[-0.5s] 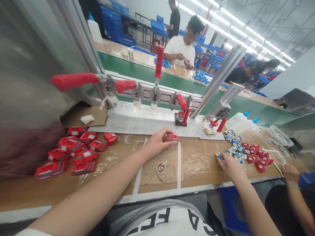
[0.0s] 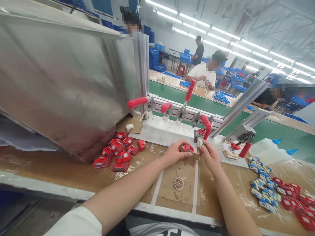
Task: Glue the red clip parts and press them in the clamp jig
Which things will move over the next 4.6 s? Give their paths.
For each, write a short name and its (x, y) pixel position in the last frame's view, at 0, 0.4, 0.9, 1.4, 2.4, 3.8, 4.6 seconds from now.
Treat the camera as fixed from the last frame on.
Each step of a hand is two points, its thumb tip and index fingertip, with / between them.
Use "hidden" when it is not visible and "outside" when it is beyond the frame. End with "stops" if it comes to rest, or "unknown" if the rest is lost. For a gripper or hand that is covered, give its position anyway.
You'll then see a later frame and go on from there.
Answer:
red plastic shell part: (188, 149) (188, 148) (188, 148) (192, 148) (231, 146) (232, 143) (239, 146)
blue and yellow insert: (200, 144) (199, 148) (195, 150) (197, 149) hidden hidden hidden
assembled red and blue clip: (235, 146) (235, 146) (235, 146) (235, 146) (235, 146) (235, 146) (251, 154)
red-handled press lever: (245, 149) (245, 149) (245, 149) (245, 149) (259, 152) (252, 150) (248, 150)
left hand: (193, 155)/(190, 148) (192, 153)/(191, 148) (193, 153)/(190, 148) (196, 152)/(196, 142) (231, 150)/(230, 144) (237, 149)/(233, 143) (204, 154)/(204, 149)
right hand: (201, 145)/(197, 141) (200, 151)/(197, 145) (197, 154)/(193, 146) (200, 151)/(192, 144) (269, 155)/(260, 155) (253, 155)/(240, 155) (249, 153)/(248, 151)

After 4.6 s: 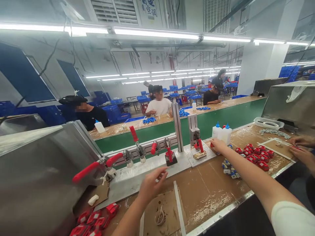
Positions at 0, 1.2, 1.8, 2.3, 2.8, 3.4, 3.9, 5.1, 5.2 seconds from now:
thin glue applicator stick: (161, 212) (161, 212) (161, 212) (161, 212) (161, 212) (161, 212) (161, 212) (165, 183) (165, 181)
assembled red and blue clip: (213, 145) (203, 165) (210, 161) (208, 181) (203, 185) (206, 143) hidden hidden hidden
left hand: (166, 174)/(168, 170) (152, 176)/(152, 175) (153, 176)/(152, 175) (154, 176)/(152, 175) (153, 176)/(152, 176) (152, 179)/(155, 177) (161, 187)/(162, 184) (170, 192)/(170, 177) (170, 193)/(168, 177)
right hand: (211, 145)/(210, 144) (208, 175)/(203, 163) (215, 169)/(211, 162) (207, 186)/(208, 192) (204, 189)/(203, 196) (204, 136)/(207, 141) (184, 161)/(186, 164) unknown

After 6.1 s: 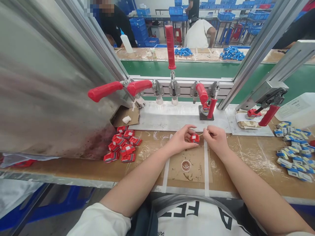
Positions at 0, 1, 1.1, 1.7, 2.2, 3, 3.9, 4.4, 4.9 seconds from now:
thin glue applicator stick: (201, 134) (196, 148) (200, 134) (197, 135) (199, 133) (187, 161) stops
red plastic shell part: (194, 138) (192, 135) (193, 135) (193, 135) (193, 135) (191, 129) (195, 133) (197, 141) (196, 139)
blue and yellow insert: hidden hidden hidden hidden hidden hidden (234, 138) (206, 142) (200, 139)
left hand: (199, 146)/(196, 129) (195, 143)/(195, 130) (196, 144)/(195, 131) (196, 143)/(196, 131) (195, 143)/(197, 131) (196, 135)/(191, 125) (199, 142)/(196, 129) (199, 148)/(201, 136) (199, 146)/(200, 135)
right hand: (205, 130)/(213, 138) (198, 141)/(209, 150) (205, 129)/(213, 139) (200, 131)/(209, 140) (202, 132)/(212, 140) (205, 148)/(212, 152) (233, 141)/(232, 136) (203, 145)/(204, 131) (202, 139)/(198, 128)

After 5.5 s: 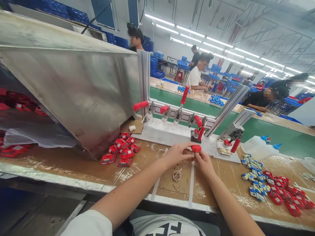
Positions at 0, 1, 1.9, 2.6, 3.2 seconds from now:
red plastic shell part: (196, 149) (194, 138) (197, 131) (199, 131) (202, 131)
red-handled toggle clamp lever: (201, 134) (206, 133) (210, 130) (205, 132) (202, 134)
left hand: (193, 157)/(197, 145) (195, 144)/(198, 137) (197, 136)/(199, 129) stops
right hand: (195, 153)/(191, 153) (212, 133)/(210, 137) (212, 130)/(208, 130) unknown

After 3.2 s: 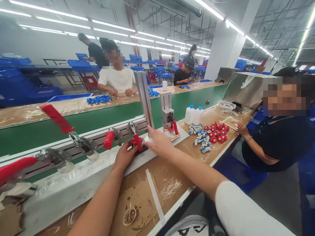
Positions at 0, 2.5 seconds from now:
red plastic shell part: (135, 142) (125, 154)
left hand: (139, 145)/(136, 140) outside
right hand: (149, 142)/(151, 127) (65, 234)/(71, 220)

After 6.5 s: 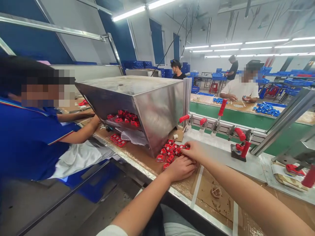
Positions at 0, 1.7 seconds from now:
right hand: (180, 149)/(183, 149) outside

